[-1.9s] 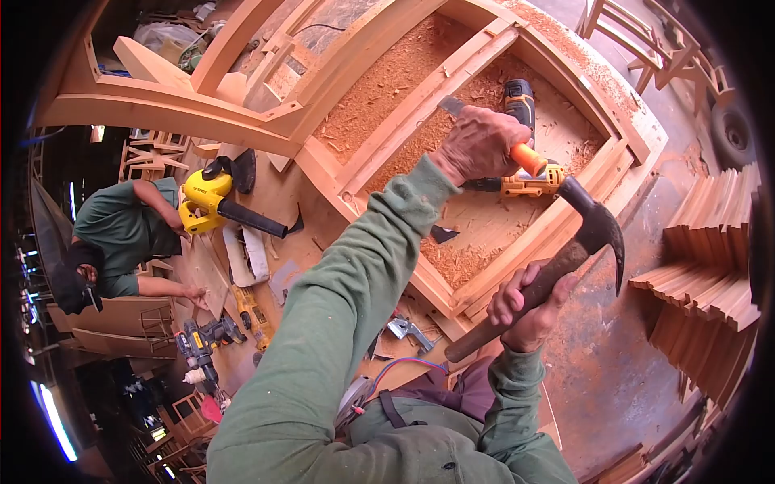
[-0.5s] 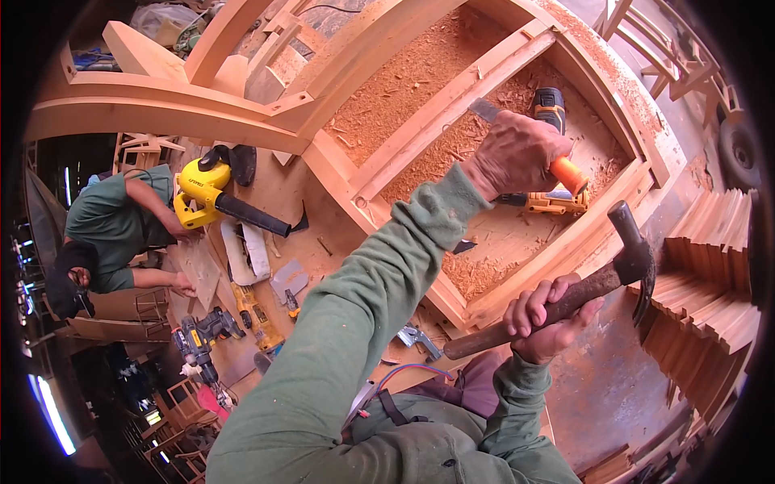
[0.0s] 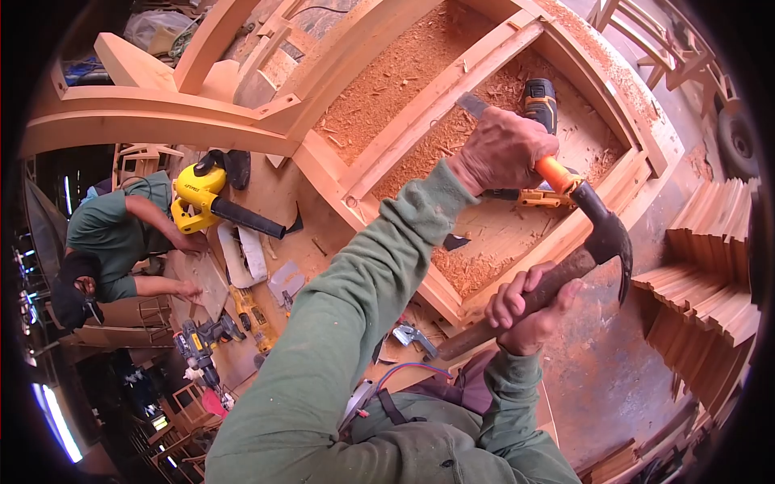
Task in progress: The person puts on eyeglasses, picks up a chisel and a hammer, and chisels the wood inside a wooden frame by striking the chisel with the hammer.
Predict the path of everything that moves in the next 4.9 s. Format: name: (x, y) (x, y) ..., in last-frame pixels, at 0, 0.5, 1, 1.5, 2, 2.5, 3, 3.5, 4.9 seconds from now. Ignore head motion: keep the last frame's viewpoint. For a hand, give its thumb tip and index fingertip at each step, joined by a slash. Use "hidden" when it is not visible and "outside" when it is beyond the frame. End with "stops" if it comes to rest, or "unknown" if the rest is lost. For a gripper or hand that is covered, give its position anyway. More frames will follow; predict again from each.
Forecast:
chisel with orange handle: (550, 171) (550, 170) (542, 159) (553, 173) (550, 162) (546, 163) (548, 159) (542, 161) (538, 183)
claw hammer with wooden handle: (561, 276) (570, 294) (562, 269) (568, 288) (579, 290) (557, 250) (571, 279) (565, 264) (553, 298)
left hand: (555, 161)/(540, 156) (548, 162)/(539, 154) (550, 150)/(531, 146) (548, 170)/(540, 159) (552, 156)/(541, 147) (553, 157)/(538, 150) (546, 156)/(537, 145) (555, 141)/(534, 143) (536, 177)/(530, 167)
right hand: (587, 283)/(534, 283) (593, 300)/(537, 293) (591, 278)/(537, 278) (596, 296)/(543, 292) (610, 303)/(555, 287) (586, 256)/(533, 264) (600, 288)/(545, 280) (588, 269)/(538, 275) (576, 308)/(522, 299)

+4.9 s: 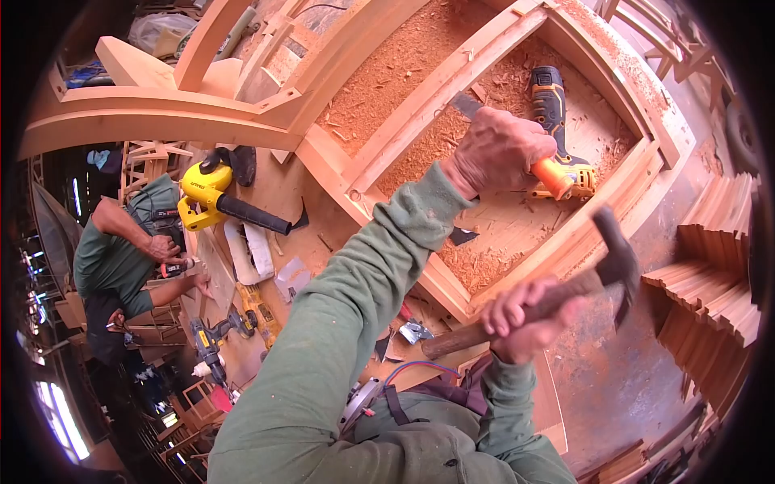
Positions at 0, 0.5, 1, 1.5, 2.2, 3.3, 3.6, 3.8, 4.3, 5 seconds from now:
chisel with orange handle: (547, 173) (548, 180) (549, 172) (551, 166) (541, 152) (536, 181) (534, 183) (532, 177) (531, 170) (491, 213)
claw hammer with wooden handle: (564, 294) (561, 295) (573, 293) (577, 292) (561, 270) (551, 320) (554, 313) (547, 291) (546, 298) (530, 302)
left hand: (546, 166)/(539, 156) (541, 169)/(534, 159) (546, 167)/(539, 154) (547, 160)/(543, 149) (546, 144)/(534, 139) (539, 174)/(532, 166) (535, 173)/(530, 165) (537, 165)/(529, 157) (534, 157)/(517, 155) (515, 190)/(483, 196)
right hand: (588, 305)/(532, 296) (588, 309)/(532, 299) (603, 305)/(550, 294) (610, 303)/(553, 286) (590, 267)/(533, 279) (586, 335)/(525, 321) (590, 326)/(529, 313) (582, 297)/(520, 300) (576, 293)/(512, 293) (555, 310)/(500, 314)

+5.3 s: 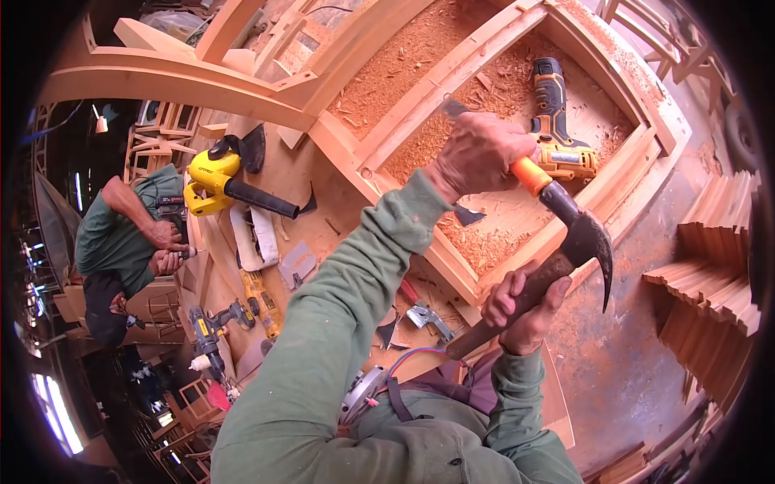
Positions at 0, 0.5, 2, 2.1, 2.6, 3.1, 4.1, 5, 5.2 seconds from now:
chisel with orange handle: (527, 172) (527, 168) (533, 166) (534, 164) (532, 162) (531, 158) (458, 176) (515, 178) (513, 176)
claw hammer with wooden handle: (546, 277) (557, 278) (567, 271) (568, 272) (554, 256) (571, 281) (534, 287) (534, 308) (528, 285)
left hand: (534, 160)/(518, 156) (534, 164)/(523, 150) (533, 160)/(525, 145) (534, 159)/(526, 143) (531, 156)/(529, 141) (528, 150)/(522, 141) (479, 148)/(454, 161) (520, 168)/(506, 161) (517, 168)/(505, 161)
right hand: (573, 280)/(516, 292) (593, 283)/(533, 283) (603, 282)/(542, 274) (607, 282)/(545, 272) (585, 255)/(531, 263) (603, 287)/(539, 279) (559, 298)/(505, 294) (567, 317)/(506, 304) (561, 294)/(504, 293)

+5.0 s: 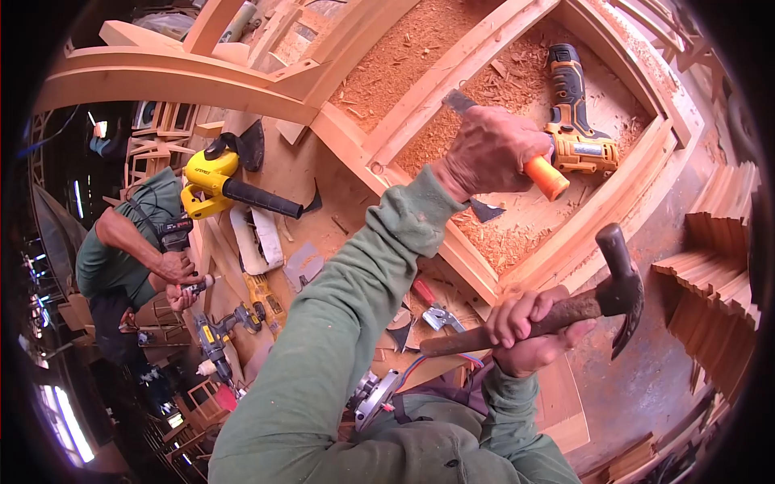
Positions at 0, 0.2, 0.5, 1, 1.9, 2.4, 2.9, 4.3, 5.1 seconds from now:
chisel with orange handle: (541, 173) (539, 171) (539, 160) (535, 159) (528, 180) (538, 178) (535, 179) (524, 177) (532, 176)
claw hammer with wooden handle: (563, 313) (556, 289) (558, 283) (545, 275) (563, 328) (552, 306) (555, 298) (539, 283) (562, 307)
left hand: (546, 162)/(532, 155) (543, 162)/(531, 154) (542, 155)/(537, 148) (534, 149)/(531, 142) (530, 178)/(523, 164) stops
right hand: (597, 323)/(534, 310) (591, 299)/(531, 297) (594, 285)/(535, 285) (581, 273)/(524, 276) (603, 343)/(544, 328) (592, 311)/(535, 307) (593, 305)/(536, 300) (574, 281)/(517, 289) (598, 311)/(537, 302)

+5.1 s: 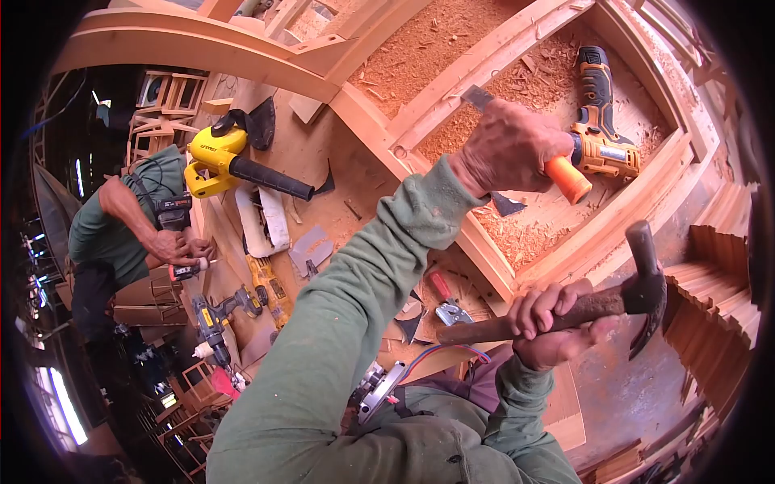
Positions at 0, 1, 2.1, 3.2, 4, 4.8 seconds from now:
chisel with orange handle: (563, 174) (533, 193) (547, 196) (538, 179) (532, 205) (520, 208)
claw hammer with wooden handle: (584, 309) (547, 315) (563, 323) (544, 298) (553, 333) (548, 341)
left hand: (559, 170)/(555, 156) (542, 181)/(531, 175) (543, 187)/(540, 176) (545, 167)/(532, 162) (531, 197)/(526, 187) (530, 208)/(516, 192)
right hand: (618, 315)/(560, 302) (582, 321)/(522, 319) (600, 339)/(542, 325) (577, 304)/(518, 299) (589, 344)/(531, 332) (584, 355)/(523, 342)

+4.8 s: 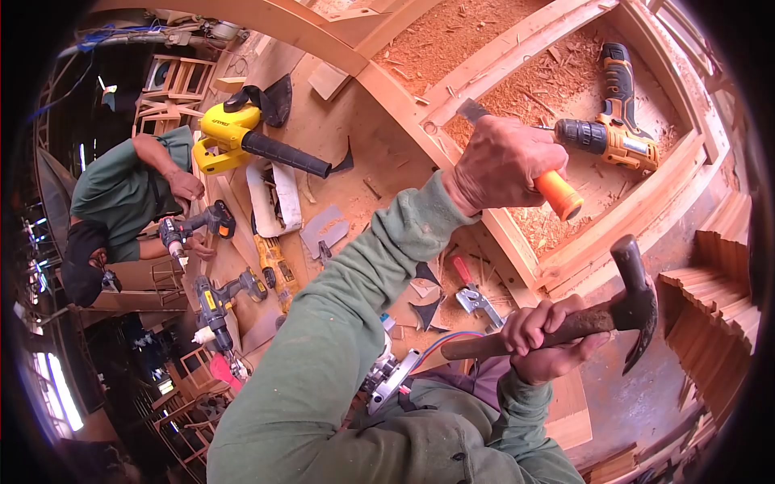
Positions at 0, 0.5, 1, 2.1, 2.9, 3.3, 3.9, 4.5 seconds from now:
chisel with orange handle: (553, 189) (549, 191) (549, 187) (539, 202) (530, 194) (537, 203) (527, 200) (525, 196)
claw hammer with wooden handle: (579, 324) (560, 298) (578, 320) (553, 324) (539, 309) (553, 329) (543, 305) (532, 304)
left hand: (563, 189)/(551, 172) (557, 188)/(548, 175) (554, 183)/(546, 172) (544, 199)/(537, 188) (543, 185)/(524, 182) (546, 195)/(533, 184) (538, 202)/(527, 188) (538, 186)/(530, 176)
right hand: (613, 340)/(553, 326) (591, 305)/(532, 299) (607, 342)/(549, 319) (584, 338)/(527, 327) (565, 317)/(513, 313) (584, 344)/(528, 329) (568, 319)/(519, 306) (550, 314)/(503, 304)

